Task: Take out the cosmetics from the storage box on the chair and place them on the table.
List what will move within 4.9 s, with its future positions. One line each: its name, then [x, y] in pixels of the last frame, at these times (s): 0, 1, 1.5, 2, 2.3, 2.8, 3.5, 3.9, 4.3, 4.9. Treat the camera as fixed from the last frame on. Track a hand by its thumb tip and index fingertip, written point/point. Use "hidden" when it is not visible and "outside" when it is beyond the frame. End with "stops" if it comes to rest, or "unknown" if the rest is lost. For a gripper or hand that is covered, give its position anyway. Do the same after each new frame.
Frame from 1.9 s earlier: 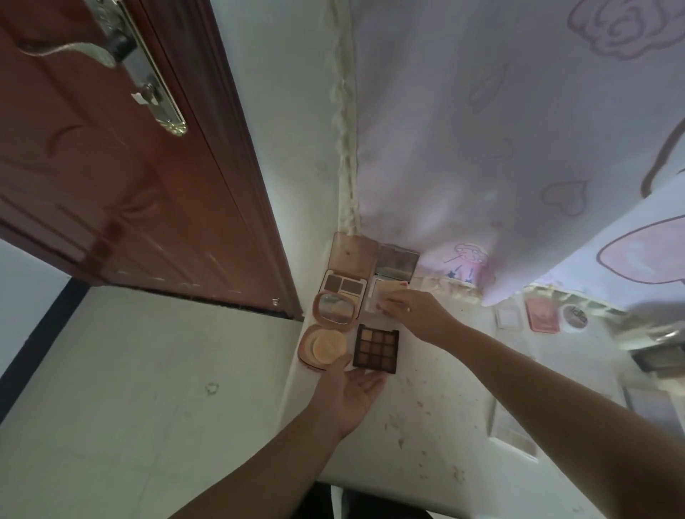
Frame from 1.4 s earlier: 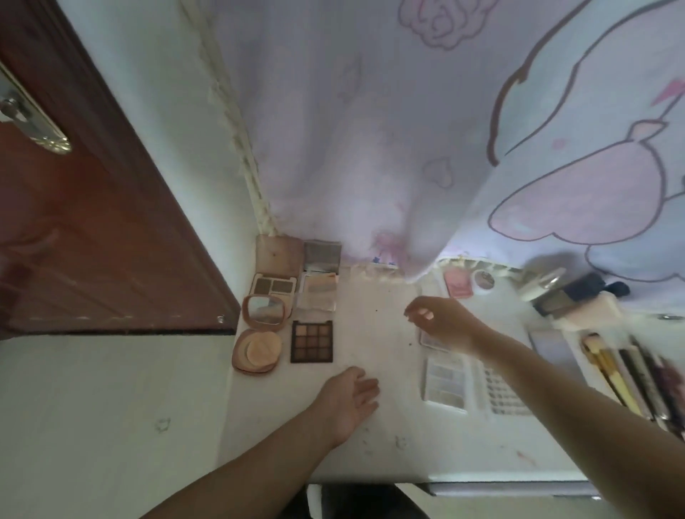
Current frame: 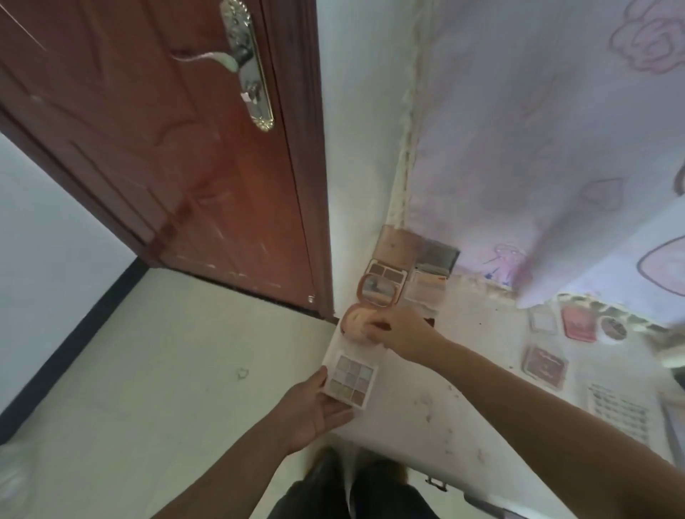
four-pan reddish-brown eyeshadow palette: [545, 366] [545, 366] [545, 357] [503, 357] [432, 375] [395, 381] [388, 374] stops
small square white compact: [544, 320] [544, 320] [544, 320] [544, 320] [544, 320] [544, 320] [544, 320] [533, 317] [518, 331] [474, 314]
left hand: [330, 369]/[349, 379] [446, 367]/[455, 370] [521, 357]/[538, 368] [479, 342]/[507, 360] [420, 353]/[446, 367] [377, 389]/[391, 401] [510, 356]/[523, 359] [536, 315]/[549, 311] [514, 325]/[527, 333] [465, 315]/[475, 318]
right hand: [365, 327]/[364, 331] [490, 339]/[482, 340] [532, 368]/[534, 351] [497, 374]/[497, 352] [445, 357]/[443, 352] [410, 335]/[410, 344] [541, 325]/[529, 323] [541, 322]/[536, 305] [526, 326]/[526, 323] [489, 288]/[480, 292]

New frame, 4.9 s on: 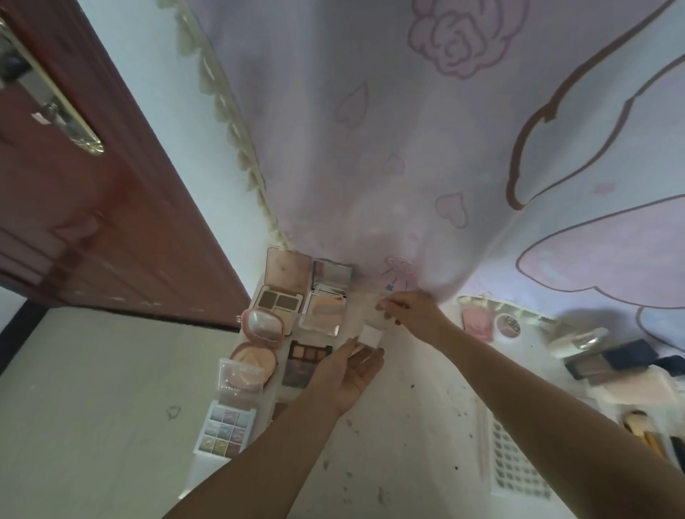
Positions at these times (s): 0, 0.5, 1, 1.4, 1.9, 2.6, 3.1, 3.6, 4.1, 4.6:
small square white compact: [370, 336] [358, 323] stops
pink blush compact: [477, 322] [477, 322] [472, 323] [449, 350] [372, 384] [346, 375] stops
round three-shade concealer pot: [506, 327] [506, 327] [506, 327] [506, 327] [506, 327] [506, 327] [470, 350] [423, 379] [376, 417] [386, 379]
round lid with black logo: [507, 324] [507, 324] [507, 324] [507, 324] [507, 324] [507, 324] [473, 348] [431, 377] [383, 414] [443, 361]
left hand: [360, 339]/[368, 343] [350, 338]/[356, 334] [450, 339]/[457, 338] [437, 338]/[456, 349] [362, 370]/[386, 380] [353, 390]/[360, 396] [468, 364]/[477, 363] [437, 386]/[428, 356] [379, 411]/[382, 403] [395, 385]/[404, 381]
right hand: [385, 303]/[378, 308] [377, 300]/[374, 291] [473, 337]/[464, 313] [439, 358]/[436, 336] [384, 340]/[379, 345] [383, 323]/[381, 320] [491, 328]/[492, 312] [423, 361]/[422, 387] [372, 412]/[369, 404] [440, 366]/[436, 347]

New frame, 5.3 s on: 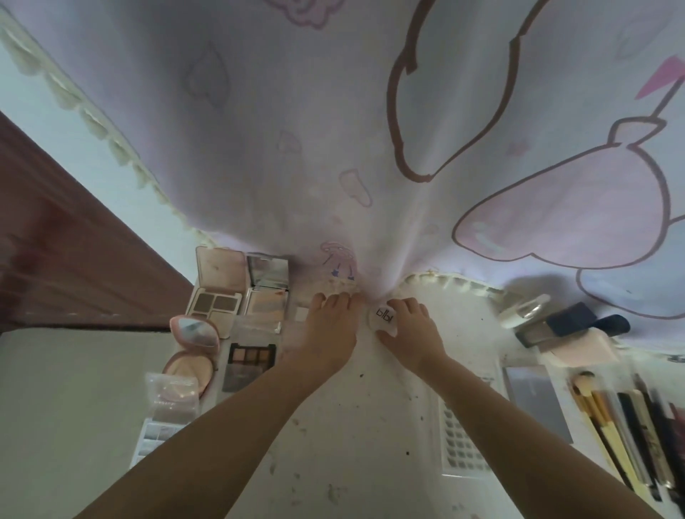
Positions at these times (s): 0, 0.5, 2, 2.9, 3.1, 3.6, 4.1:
round lid with black logo: [384, 316] [377, 303] [379, 309] stops
silver rectangular powder compact: [535, 399] [535, 399] [412, 435] [301, 515] [300, 504] [289, 461] [295, 452]
left hand: [348, 324]/[355, 296] [347, 310]/[352, 279] [407, 373]/[445, 403] [299, 508]/[309, 449] [289, 501]/[304, 456] [284, 489]/[293, 477] [346, 486]/[355, 481]
right hand: [378, 327]/[387, 299] [371, 315]/[381, 294] [430, 435]/[407, 401] [303, 504]/[311, 464] [328, 476]/[320, 457] [310, 391]/[306, 393] [420, 372]/[404, 365]

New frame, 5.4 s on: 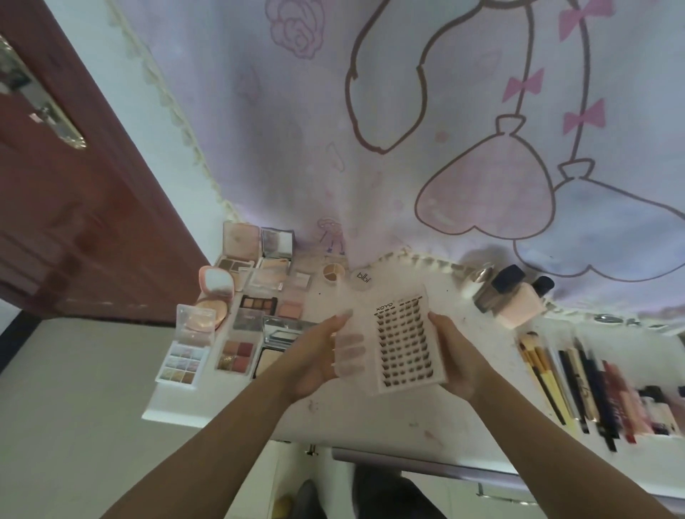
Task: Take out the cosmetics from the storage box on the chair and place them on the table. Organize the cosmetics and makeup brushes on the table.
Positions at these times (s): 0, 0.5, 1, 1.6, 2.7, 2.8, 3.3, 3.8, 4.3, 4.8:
clear false eyelash box: [405, 344] [363, 352] stops
white rounded lotion bottle: [473, 284] [473, 284] [473, 284] [464, 286] [395, 310] [393, 314] [406, 302] [404, 300] [396, 259] [390, 259]
small pearly white cap: [485, 272] [485, 272] [485, 272] hidden [410, 281] [413, 284] [434, 280] [434, 274] [426, 270] [413, 266]
left hand: [353, 318]/[362, 318] [321, 316]/[323, 322] [323, 304]/[313, 283] [458, 294]/[458, 275] [406, 303]/[405, 301] [411, 303]/[410, 307] [418, 292]/[422, 294] [411, 295]/[414, 297] [401, 267]/[390, 257] [396, 269]/[379, 255]
right hand: [422, 315]/[394, 323] [393, 342]/[379, 343] [398, 331]/[402, 323] [481, 269]/[471, 252] [409, 286]/[397, 275] [414, 292]/[402, 280] [427, 271]/[423, 296] [430, 279]/[426, 278] [425, 275]/[429, 270] [413, 271]/[416, 267]

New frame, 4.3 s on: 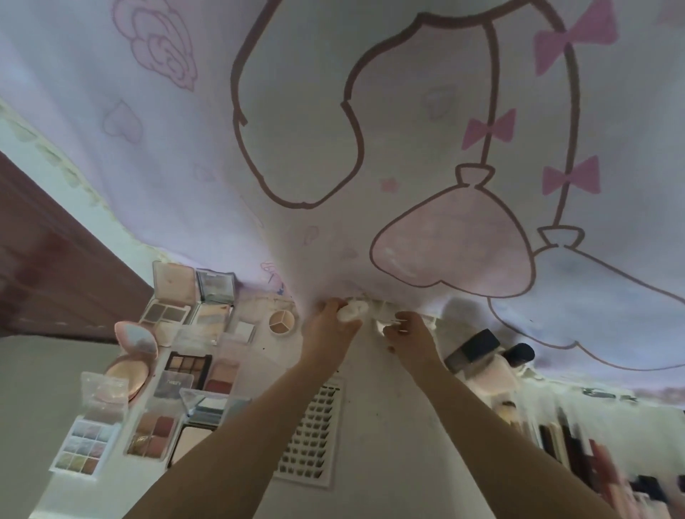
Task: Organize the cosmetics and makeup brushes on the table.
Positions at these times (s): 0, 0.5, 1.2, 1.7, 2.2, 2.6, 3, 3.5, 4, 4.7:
small pearly white cap: [387, 323] [375, 314] stops
square glass pump foundation bottle: hidden hidden hidden [344, 375] [329, 330] [342, 335] stops
square black cap: hidden hidden [461, 339] [378, 361] [388, 341] [376, 337] stops
peach-pink cosmetic tube: [492, 378] [492, 378] hidden hidden hidden hidden hidden [481, 396] [419, 363] [325, 452]
small peach-pink cap: hidden hidden hidden hidden hidden hidden hidden hidden [456, 333] [416, 378]
left hand: [357, 321]/[346, 308] [354, 319]/[337, 300] [463, 360]/[458, 358] [362, 386]/[355, 379] [339, 340]/[331, 335] [351, 341]/[343, 333] [356, 342]/[331, 319] [468, 371]/[484, 403] [425, 372]/[422, 367] [358, 418]/[360, 440]
right hand: [387, 329]/[393, 320] [376, 320]/[381, 311] [453, 336]/[469, 329] [358, 357]/[375, 368] [380, 346]/[382, 335] [372, 344]/[379, 326] [394, 338]/[396, 317] [488, 353]/[489, 367] [450, 325]/[442, 352] [411, 382]/[404, 372]

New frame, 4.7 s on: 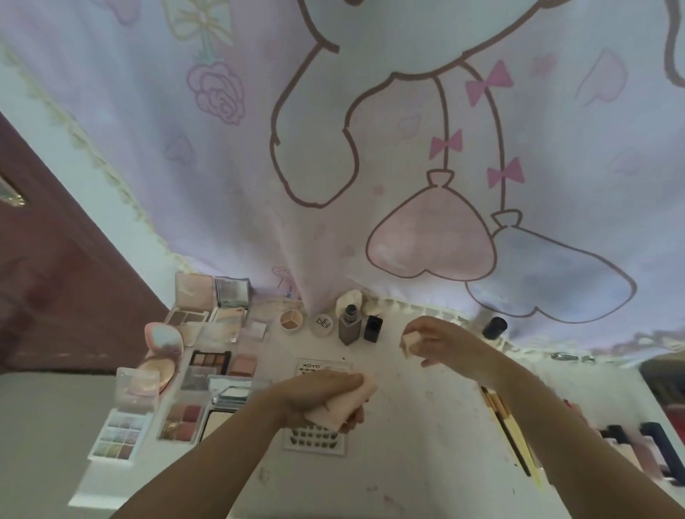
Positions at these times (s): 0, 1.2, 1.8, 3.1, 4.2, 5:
peach-pink cosmetic tube: [341, 403] [371, 370] [373, 363] [373, 363] hidden hidden
small peach-pink cap: [411, 342] [394, 357] [394, 357] [394, 357] hidden hidden
beige foundation bottle: [482, 336] [482, 336] [482, 345] [378, 427] [393, 406] [380, 404]
round black cap with applicator wand: [495, 327] [495, 327] [493, 330] [412, 411] [446, 374] [454, 369]
left hand: [366, 376]/[369, 396] [370, 351]/[357, 346] [488, 353]/[485, 340] [406, 438]/[397, 431] [423, 416]/[409, 398] [407, 414]/[397, 396]
right hand: [407, 346]/[401, 338] [414, 332]/[414, 332] [481, 323]/[492, 329] [400, 381]/[410, 410] [442, 358]/[436, 363] [454, 351]/[448, 355]

